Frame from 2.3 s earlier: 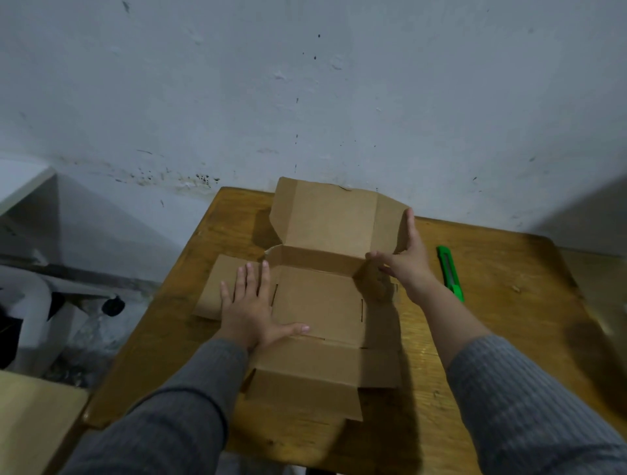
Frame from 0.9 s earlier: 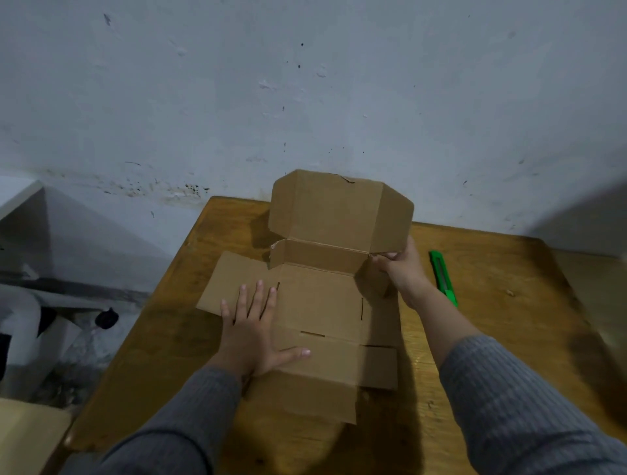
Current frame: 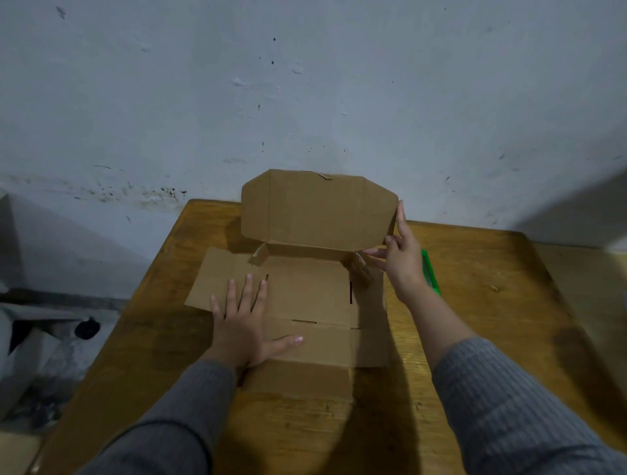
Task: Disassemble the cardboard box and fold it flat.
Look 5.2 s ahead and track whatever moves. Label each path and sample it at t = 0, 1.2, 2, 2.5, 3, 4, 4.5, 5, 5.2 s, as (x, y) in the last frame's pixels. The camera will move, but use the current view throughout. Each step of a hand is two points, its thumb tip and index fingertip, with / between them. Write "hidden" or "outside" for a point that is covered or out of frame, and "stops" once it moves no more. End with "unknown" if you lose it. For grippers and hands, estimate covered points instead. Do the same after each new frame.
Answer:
brown cardboard box: (308, 288) (312, 297) (312, 307) (310, 325) (301, 333) (309, 341) (308, 333) (306, 346) (305, 345)
left hand: (302, 336)/(261, 276) (322, 198)/(347, 174) (313, 229)/(349, 203) (304, 272)/(328, 252) (313, 314)/(321, 280) (307, 332)/(293, 293) (303, 331)/(292, 293) (290, 348)/(292, 311) (290, 347)/(294, 313)
right hand: (390, 238)/(404, 201) (371, 284)/(385, 257) (408, 243)/(420, 221) (365, 279)/(355, 254) (372, 319)/(355, 301) (325, 341)/(342, 304) (327, 335)/(339, 301) (314, 438)/(324, 354) (316, 431)/(324, 357)

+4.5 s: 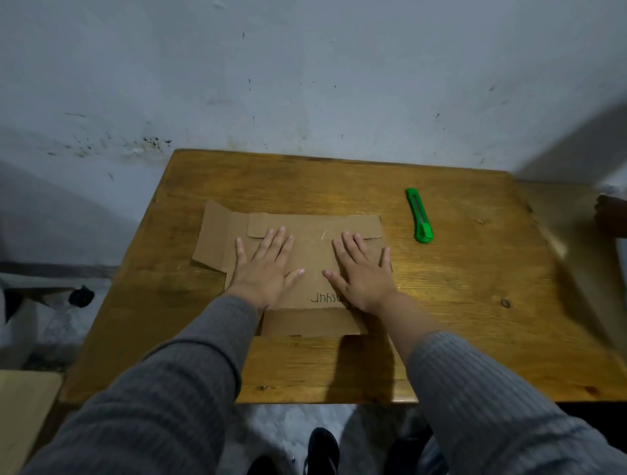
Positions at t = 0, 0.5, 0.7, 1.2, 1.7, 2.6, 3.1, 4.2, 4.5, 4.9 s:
brown cardboard box: (309, 267) (308, 276) (307, 275) (310, 267) (315, 263) (311, 262) (308, 261) (287, 262) (281, 260) (286, 262)
left hand: (304, 265)/(290, 232) (293, 279)/(292, 248) (292, 279)/(294, 249) (304, 269)/(295, 248) (318, 269)/(308, 237) (315, 267)/(308, 238) (312, 266)/(307, 238) (231, 259)/(178, 245) (232, 257)/(171, 242) (244, 257)/(229, 234)
right hand: (326, 267)/(336, 237) (322, 347)/(326, 282) (323, 340)/(325, 284) (327, 286)/(338, 249) (332, 279)/(339, 250) (364, 243)/(366, 226) (343, 236)/(336, 233) (305, 270)/(321, 241) stops

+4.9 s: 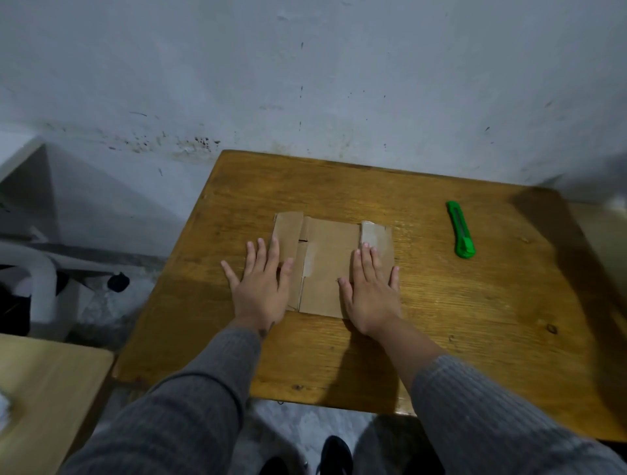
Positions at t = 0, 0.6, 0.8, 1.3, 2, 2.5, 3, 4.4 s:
brown cardboard box: (326, 266) (338, 266) (346, 265) stops
left hand: (288, 258)/(272, 234) (323, 255)/(289, 217) (340, 263)/(322, 223) (344, 273)/(345, 245) (342, 275)/(348, 248) (344, 276)/(348, 250) (293, 281)/(269, 258) (319, 276)/(323, 247)
right hand: (343, 275)/(360, 247) (343, 274)/(360, 246) (343, 275)/(362, 246) (354, 273)/(362, 245) (361, 274)/(365, 246) (362, 295)/(364, 259) (344, 299)/(366, 258) (364, 290)/(371, 255)

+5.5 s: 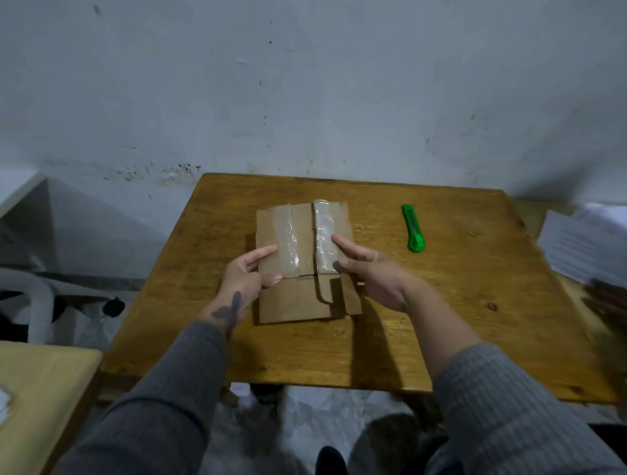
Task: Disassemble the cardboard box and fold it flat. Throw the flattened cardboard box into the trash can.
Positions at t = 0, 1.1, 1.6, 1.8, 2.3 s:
brown cardboard box: (306, 262) outside outside outside outside
left hand: (281, 277)/(278, 244) outside outside outside outside
right hand: (338, 267)/(329, 238) outside outside outside outside

